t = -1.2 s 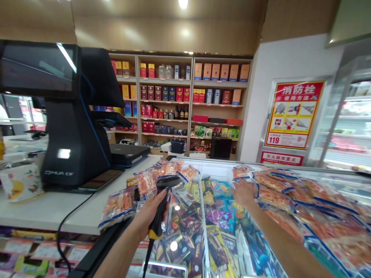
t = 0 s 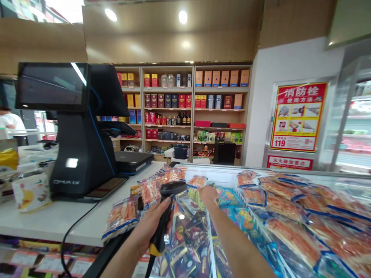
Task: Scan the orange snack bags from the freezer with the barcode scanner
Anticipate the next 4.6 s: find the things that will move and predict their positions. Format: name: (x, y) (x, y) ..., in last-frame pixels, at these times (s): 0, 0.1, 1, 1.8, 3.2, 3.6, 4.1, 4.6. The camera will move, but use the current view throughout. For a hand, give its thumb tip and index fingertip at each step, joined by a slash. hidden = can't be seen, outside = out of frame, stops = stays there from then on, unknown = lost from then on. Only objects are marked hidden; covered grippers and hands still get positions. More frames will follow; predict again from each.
black and yellow barcode scanner: (166, 205) (168, 203) (188, 203) (196, 208) (196, 207) (194, 206) (186, 208) (170, 207)
orange snack bag with blue trim: (198, 182) (198, 182) (220, 195) (223, 204) (231, 201) (231, 204) (232, 201) (254, 191)
left hand: (171, 198)/(172, 210) (172, 196)/(173, 209) (191, 196)/(193, 205) (200, 200)/(205, 209) (197, 202)/(201, 212) (196, 200)/(199, 210) (189, 202)/(192, 213) (176, 199)/(176, 212)
right hand: (199, 186)/(203, 191) (201, 187)/(203, 190) (228, 201)/(227, 201) (232, 207)/(231, 208) (245, 196)/(241, 194) (244, 197)/(242, 195) (245, 191)/(243, 190) (257, 190)/(256, 185)

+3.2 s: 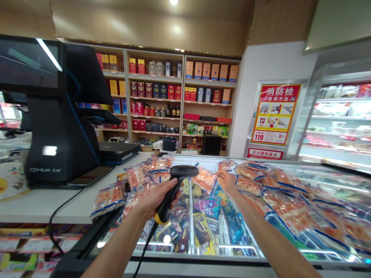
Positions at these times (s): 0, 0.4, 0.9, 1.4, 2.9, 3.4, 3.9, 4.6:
black and yellow barcode scanner: (175, 185) (173, 184) (168, 186) (154, 187) (156, 194) (173, 193) (170, 191) (147, 194)
orange snack bag with blue trim: (205, 180) (205, 182) (206, 180) (225, 173) (230, 178) (230, 178) hidden hidden
orange snack bag with blue trim: hidden hidden hidden hidden hidden (206, 182) (215, 183) (226, 184)
left hand: (176, 180)/(180, 188) (175, 179)/(178, 187) (169, 182)/(172, 191) (159, 180)/(159, 191) (159, 189)/(162, 199) (175, 188)/(177, 199) (173, 185)/(175, 195) (152, 187)/(151, 199)
right hand: (219, 178)/(217, 177) (219, 179)/(217, 178) (220, 175)/(219, 174) (231, 174)/(230, 170) unknown

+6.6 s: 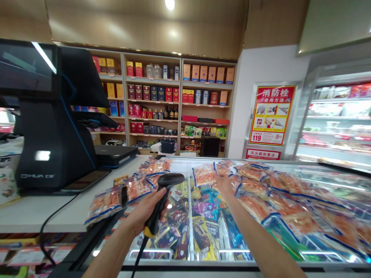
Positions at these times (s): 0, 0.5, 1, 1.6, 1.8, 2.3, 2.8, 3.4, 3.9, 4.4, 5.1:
black and yellow barcode scanner: (162, 195) (155, 193) (132, 197) (125, 197) (127, 198) (135, 195) (150, 194) (155, 196) (161, 198) (165, 195) (127, 197)
orange snack bag with blue trim: (204, 175) (215, 173) (227, 170) stops
orange snack bag with blue trim: hidden hidden (159, 180) (158, 179) (159, 179) (175, 180) (193, 186) (192, 198) (202, 181) (202, 179) (206, 180)
left hand: (167, 189)/(167, 201) (160, 186)/(161, 195) (137, 190)/(138, 200) (130, 190)/(131, 202) (132, 189)/(133, 202) (140, 187)/(142, 197) (154, 187)/(156, 196) (159, 190)/(161, 197) (165, 190)/(166, 202) (170, 188)/(170, 200) (134, 189)/(135, 199)

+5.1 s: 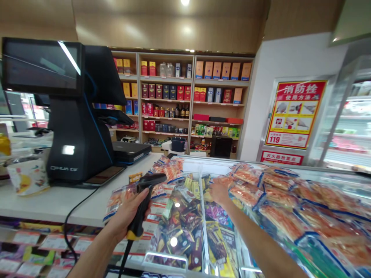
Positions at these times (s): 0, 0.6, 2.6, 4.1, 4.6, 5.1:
black and yellow barcode scanner: (144, 198) (137, 197) (154, 196) (172, 197) (183, 193) (166, 193)
orange snack bag with blue trim: (173, 172) (172, 173) (223, 176) (217, 177) stops
orange snack bag with blue trim: (161, 190) (161, 190) hidden (198, 181) (215, 174) (237, 172)
left hand: (150, 190)/(151, 200) (143, 189)/(143, 199) (162, 186)/(161, 198) (175, 188)/(179, 199) (188, 185)/(188, 197) (172, 184)/(172, 194)

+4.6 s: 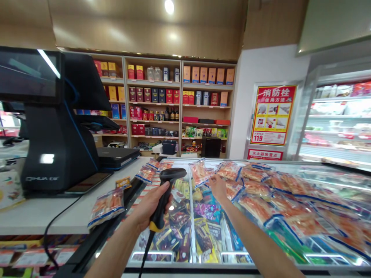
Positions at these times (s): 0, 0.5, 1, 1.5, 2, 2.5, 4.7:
black and yellow barcode scanner: (165, 191) (150, 193) (70, 220) (86, 215) (152, 202) (169, 197) (194, 190)
orange snack bag with blue trim: (200, 173) (219, 170) (224, 171) stops
orange snack bag with blue trim: (108, 206) (108, 206) (108, 206) (142, 191) (190, 173) hidden (214, 168)
left hand: (169, 183)/(170, 194) (156, 184)/(157, 194) (79, 207)/(81, 220) (93, 204)/(96, 218) (157, 193)/(158, 204) (172, 188)/(174, 201) (154, 174)/(154, 174)
right hand: (211, 179)/(210, 180) (220, 171)/(222, 167) (138, 200)/(141, 201) (153, 188)/(152, 192) (202, 175)/(200, 177) unknown

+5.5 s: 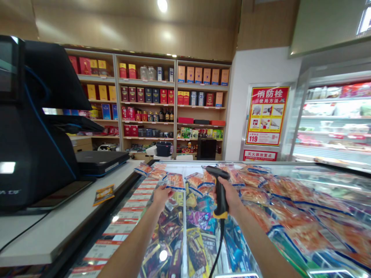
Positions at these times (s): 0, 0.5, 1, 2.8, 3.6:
black and yellow barcode scanner: (220, 188) (236, 186) (231, 189) (216, 201) (216, 197)
orange snack bag with blue trim: (174, 178) (187, 179) (186, 178) (186, 178) hidden
orange snack bag with blue trim: (157, 175) (157, 175) (160, 172) (167, 178) (184, 176)
orange snack bag with blue trim: (144, 170) (144, 170) (144, 170) hidden (145, 184)
right hand: (219, 178)/(216, 188) (235, 179)/(233, 184) (229, 182)/(225, 187) (213, 190)/(210, 203) (213, 187)/(210, 195)

